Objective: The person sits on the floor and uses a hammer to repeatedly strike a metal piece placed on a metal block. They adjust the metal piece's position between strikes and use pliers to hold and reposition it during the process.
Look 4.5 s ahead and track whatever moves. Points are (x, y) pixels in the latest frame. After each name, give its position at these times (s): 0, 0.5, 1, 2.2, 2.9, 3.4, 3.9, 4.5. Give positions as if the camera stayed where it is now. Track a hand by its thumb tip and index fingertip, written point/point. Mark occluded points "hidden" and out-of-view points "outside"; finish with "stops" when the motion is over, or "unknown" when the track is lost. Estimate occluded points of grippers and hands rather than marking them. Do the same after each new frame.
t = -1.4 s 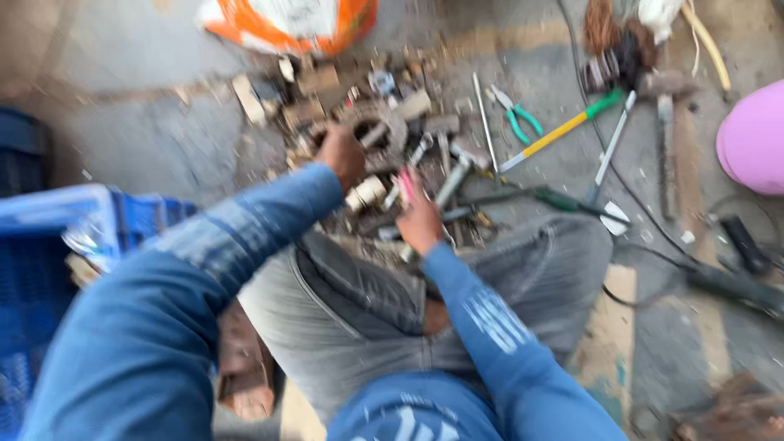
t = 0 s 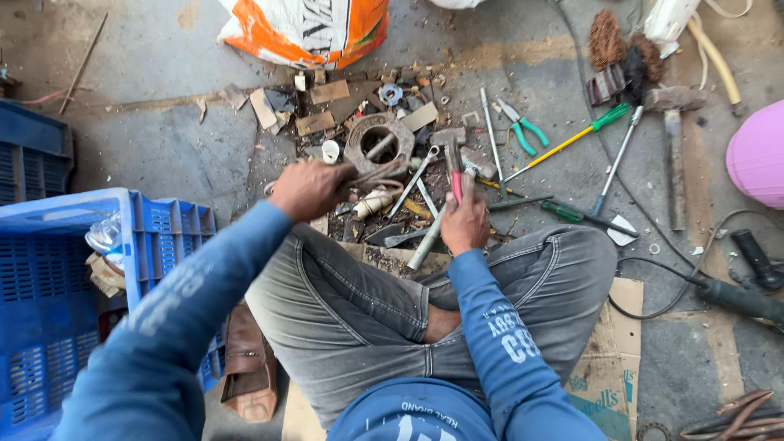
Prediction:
bundle of bent copper wire: (371, 181) (403, 213) (356, 215) (306, 100) (323, 102) (349, 96) (341, 105) (333, 97)
red-handled pliers: (454, 169) (444, 178) (431, 189) stops
flat steel chisel: (404, 235) (404, 235) (404, 235) (404, 235) (492, 193) (478, 156) (489, 133) (450, 141)
left hand: (359, 197)/(349, 178) (383, 255)/(373, 212) (363, 230)/(374, 203) (326, 118)/(322, 93) (311, 107)/(332, 82) (342, 106)/(371, 78) (334, 117)/(358, 96) (324, 103)/(345, 96)
right hand: (451, 192)/(469, 168) (456, 174)/(435, 177) (466, 181)/(450, 179) (488, 219)/(495, 208) (534, 193)/(546, 175) (477, 167)/(486, 156) (474, 140)/(490, 137) (443, 138)/(458, 130)

